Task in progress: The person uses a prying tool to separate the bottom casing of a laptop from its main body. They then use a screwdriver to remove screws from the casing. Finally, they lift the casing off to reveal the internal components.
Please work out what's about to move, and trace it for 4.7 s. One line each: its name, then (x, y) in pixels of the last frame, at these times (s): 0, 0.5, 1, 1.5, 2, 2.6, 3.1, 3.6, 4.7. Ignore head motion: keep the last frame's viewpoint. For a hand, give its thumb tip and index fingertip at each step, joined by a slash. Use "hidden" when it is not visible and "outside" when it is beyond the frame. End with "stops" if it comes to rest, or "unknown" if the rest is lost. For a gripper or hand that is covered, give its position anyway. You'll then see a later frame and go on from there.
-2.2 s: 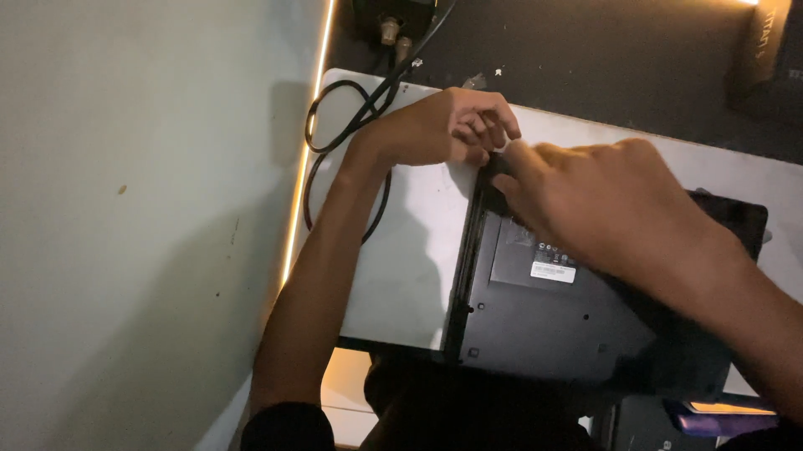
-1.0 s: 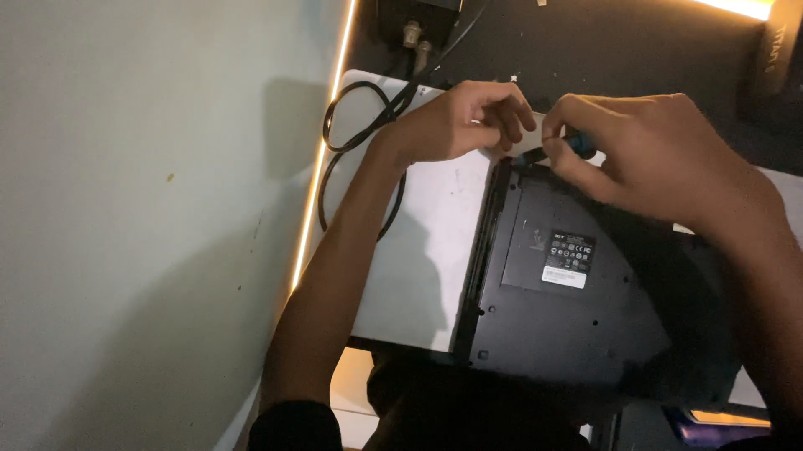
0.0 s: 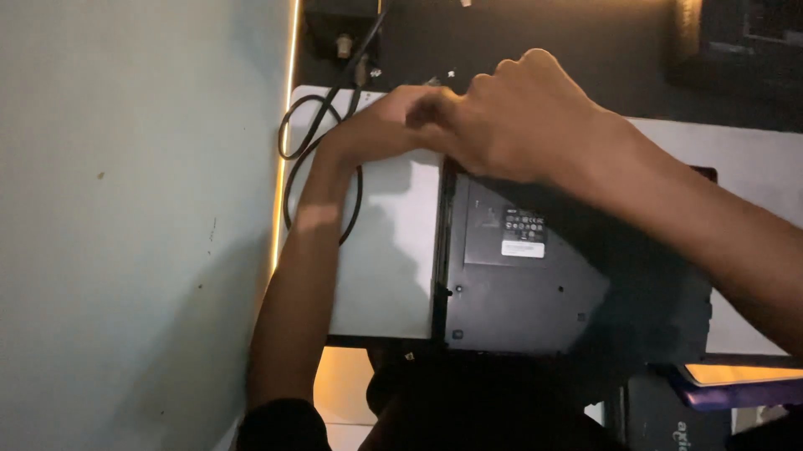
blue and black screwdriver: hidden hidden (453, 127) (463, 116) (462, 135) (459, 134) (466, 116) (463, 117) (654, 62)
left hand: (452, 137)/(461, 130) (444, 149)/(448, 148) (435, 132)/(431, 133) (434, 143)/(454, 138) (446, 140)/(456, 142) (450, 140)/(452, 139) (441, 143)/(455, 136) (436, 143)/(445, 139) (503, 150)/(478, 150)
right hand: (442, 127)/(435, 109) (441, 122)/(458, 108) (440, 132)/(464, 111) (458, 122)/(468, 103) (447, 112)/(484, 100) (442, 118)/(464, 111) (442, 111)/(471, 105) (454, 124)/(465, 98) (680, 83)/(675, 58)

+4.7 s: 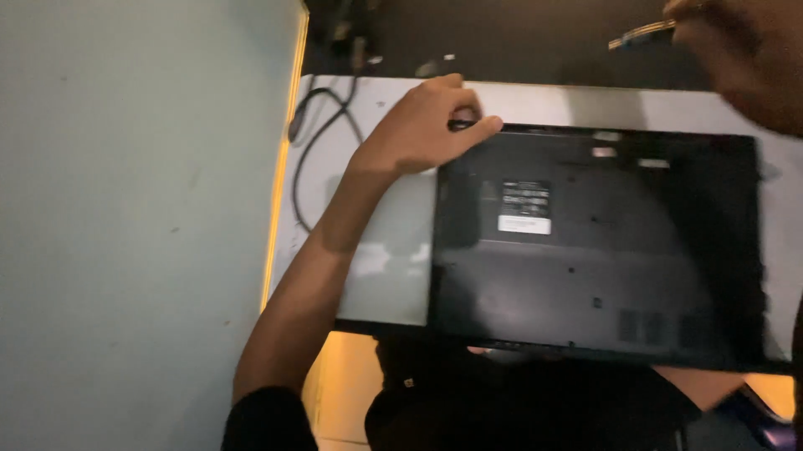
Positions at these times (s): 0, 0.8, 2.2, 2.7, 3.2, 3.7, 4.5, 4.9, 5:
black laptop with bottom casing: (597, 241) (588, 239) (591, 233) (603, 231) (607, 233) (610, 243) (593, 233) (634, 237) (641, 237)
blue and black screwdriver: (665, 28) (781, 181) stops
left hand: (497, 120)/(475, 127) (584, 354)/(646, 233) (595, 380)/(641, 299) (603, 362)/(646, 323) (617, 361)/(645, 328) (634, 378)/(640, 347) (523, 322)/(504, 270) (484, 275)/(443, 229) (484, 278)/(446, 230)
right hand: (698, 45)/(689, 20) (731, 275)/(744, 288) (749, 322)/(759, 331) (714, 380)/(739, 325) (690, 370)/(738, 318) (665, 398)/(755, 300) (626, 357)/(662, 302) (621, 360)/(688, 309) (649, 375)/(706, 318)

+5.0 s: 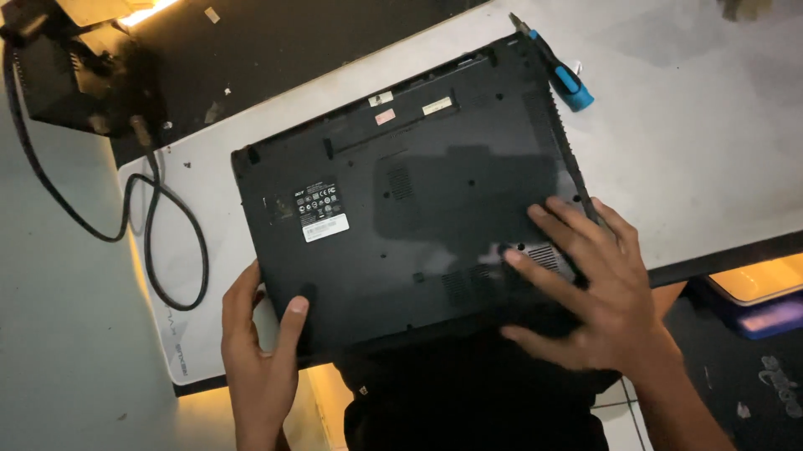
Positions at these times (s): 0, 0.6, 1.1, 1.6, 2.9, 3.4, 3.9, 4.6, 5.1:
black laptop with bottom casing: (414, 198) (406, 211) (411, 215) (417, 212) (420, 216) (424, 209) (423, 207) (420, 224) (425, 220)
blue and black screwdriver: (560, 71) (560, 71) (560, 71) (560, 71) (560, 71) (582, 1) outside (647, 31) (586, 36)
left hand: (293, 295)/(261, 259) (262, 281)/(255, 268) (267, 261)/(273, 284) (264, 255)/(265, 287) (262, 247)/(268, 282) (267, 248)/(269, 283) (280, 247)/(272, 279) (268, 234)/(254, 283) (273, 237)/(258, 282)
right hand: (502, 325)/(515, 252) (557, 215)/(590, 147) (526, 81)/(540, 49) (486, 49)/(490, 44) (457, 72)/(489, 63) unknown

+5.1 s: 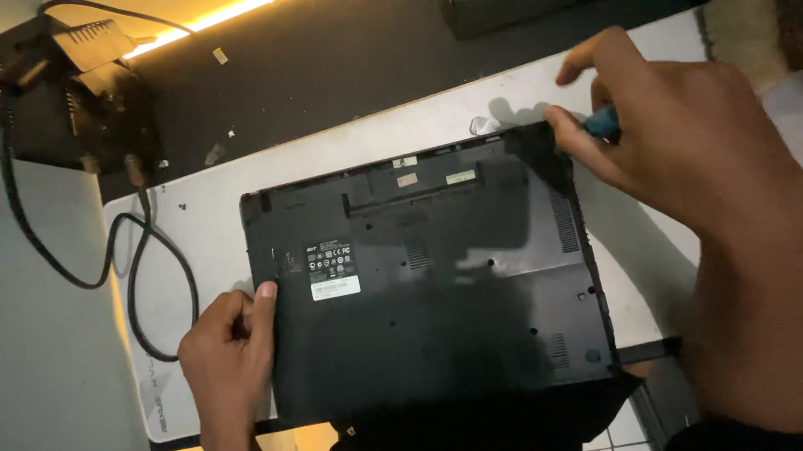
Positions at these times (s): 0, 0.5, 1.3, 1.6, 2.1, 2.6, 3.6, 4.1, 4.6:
black laptop with bottom casing: (424, 276) (430, 273) (428, 275) (430, 277) (430, 275) (425, 278) (403, 281) (405, 288) (411, 290)
blue and black screwdriver: (595, 125) (584, 118) (600, 94) (594, 104) (598, 109) (600, 108) (641, 92) (616, 96) (633, 110)
left hand: (267, 290)/(248, 339) (267, 297)/(258, 343) (269, 299)/(257, 346) (269, 303)/(261, 344) (270, 301)/(260, 347) (265, 298)/(251, 349) (250, 298)/(247, 345) (256, 305)/(243, 355) (264, 304)/(247, 348)
right hand: (560, 125)/(576, 76) (586, 137)/(566, 95) (572, 81)/(586, 55) (577, 94)/(581, 85) (569, 104)/(584, 75) (573, 97)/(584, 75) (628, 80)/(638, 51) (622, 115)/(620, 78) (602, 115)/(614, 122)

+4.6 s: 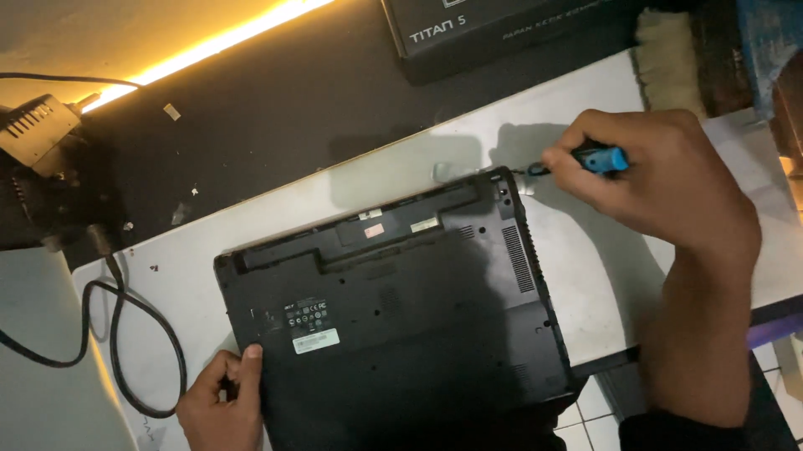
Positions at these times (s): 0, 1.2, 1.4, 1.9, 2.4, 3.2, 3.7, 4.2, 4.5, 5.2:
black laptop with bottom casing: (391, 319) (398, 320) (397, 317) (394, 318) (397, 308) (398, 300) (395, 305) (392, 321) stops
blue and black screwdriver: (577, 162) hidden hidden (532, 140) (535, 154) (532, 144) (522, 150) (523, 161) (523, 159) (529, 162)
left hand: (252, 347)/(241, 392) (256, 366)/(240, 406) (254, 373)/(240, 414) (217, 320)/(219, 347) (233, 221)/(224, 248) (216, 220)/(252, 239) (215, 224)/(248, 236) (219, 232)/(251, 246) stops
right hand: (550, 165)/(562, 170) (499, 162)/(572, 174) (517, 181)/(539, 169) (520, 157)/(533, 114) (523, 160)/(533, 130) (504, 142)/(536, 116) (507, 152)/(519, 126) (496, 165)/(526, 148) (517, 168)/(530, 142) (513, 172)/(521, 147)

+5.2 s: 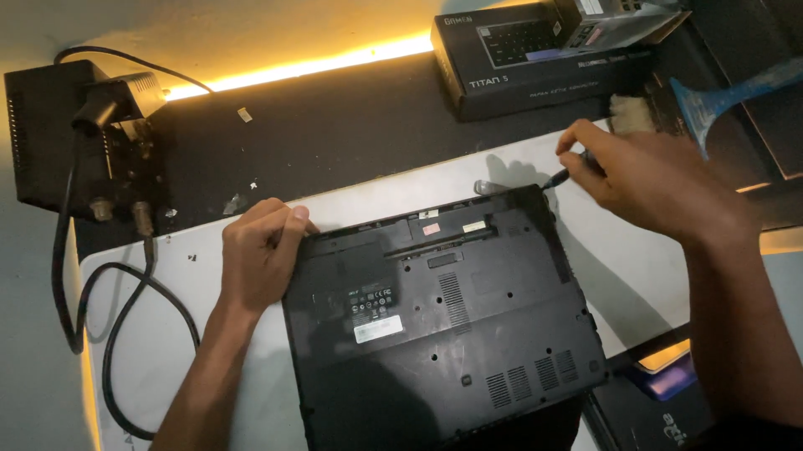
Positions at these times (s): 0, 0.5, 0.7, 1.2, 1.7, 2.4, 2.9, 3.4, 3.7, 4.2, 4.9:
black laptop with bottom casing: (439, 323) (440, 324) (440, 325) (439, 324) (437, 315) (435, 317) (449, 322) (450, 314) (453, 309) (442, 299) (441, 300)
blue and black screwdriver: (577, 167) (578, 164) (576, 168) (576, 171) (596, 176) (603, 174) (632, 171) (614, 157) (564, 169) (564, 193) (564, 193)
left hand: (299, 210)/(312, 238) (298, 211)/(312, 232) (298, 209)/(312, 233) (299, 207)/(312, 237) (298, 206)/(312, 228) (277, 202)/(297, 224) (282, 217)/(296, 229) (319, 333)/(275, 307) (334, 351)/(291, 313) (333, 355)/(296, 320) (341, 368)/(285, 320)
right hand: (569, 171)/(566, 159) (569, 151)/(586, 150) (571, 160)/(578, 150) (576, 161)/(573, 145) (579, 162)/(581, 155) (556, 146)/(578, 143) (578, 168)/(569, 145) (574, 154)/(578, 148) (562, 166)/(548, 168) (510, 208)/(534, 188) (507, 214)/(556, 222)

